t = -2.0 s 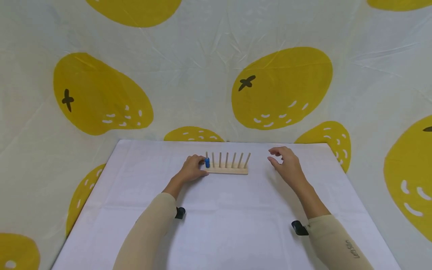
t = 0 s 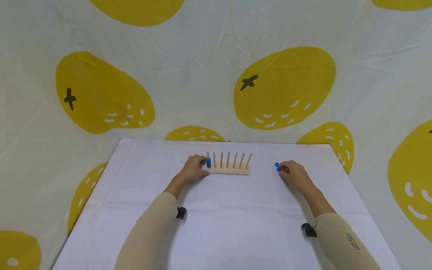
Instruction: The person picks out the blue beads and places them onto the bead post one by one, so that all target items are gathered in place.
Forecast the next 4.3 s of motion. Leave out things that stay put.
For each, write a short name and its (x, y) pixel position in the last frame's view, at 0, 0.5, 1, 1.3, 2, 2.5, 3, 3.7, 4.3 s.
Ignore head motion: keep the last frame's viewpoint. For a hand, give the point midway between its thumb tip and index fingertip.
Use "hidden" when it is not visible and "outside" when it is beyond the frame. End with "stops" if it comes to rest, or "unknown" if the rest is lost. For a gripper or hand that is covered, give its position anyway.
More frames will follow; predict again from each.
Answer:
blue bead: (279, 170) (279, 170) (279, 169) (281, 167) (278, 159) (264, 153) (241, 150) (217, 151) (209, 150)
right hand: (285, 171) (284, 172) (285, 171) (286, 169) (283, 161) (268, 156) (245, 152) (221, 152) (211, 152)

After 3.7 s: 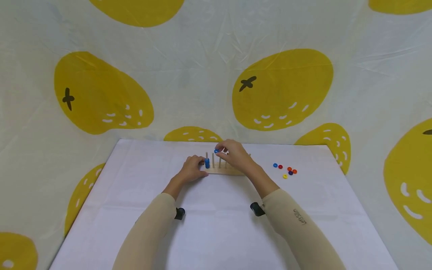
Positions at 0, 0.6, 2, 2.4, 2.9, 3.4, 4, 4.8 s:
blue bead: (216, 151) (207, 151) (206, 152) (207, 159) stops
right hand: (220, 153) (210, 153) (210, 154) (210, 153) (211, 153) (225, 149) (253, 147) (278, 159)

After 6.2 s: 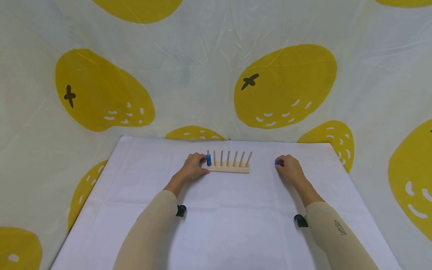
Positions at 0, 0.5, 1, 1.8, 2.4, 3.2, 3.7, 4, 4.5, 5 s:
blue bead: (277, 163) (278, 163) (279, 160) (268, 149) (246, 145) (217, 148) (212, 149) (210, 149) stops
right hand: (281, 165) (282, 165) (284, 162) (273, 150) (249, 147) (220, 149) (215, 150) (213, 151) stops

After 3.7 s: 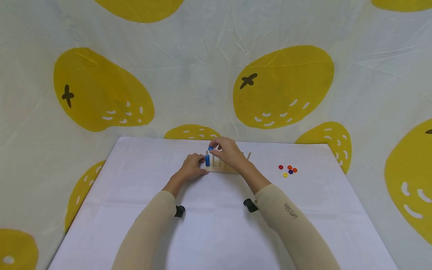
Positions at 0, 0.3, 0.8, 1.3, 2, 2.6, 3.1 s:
right hand: (213, 150) (211, 150) (210, 150) (210, 151) (213, 150) (223, 146) (247, 138)

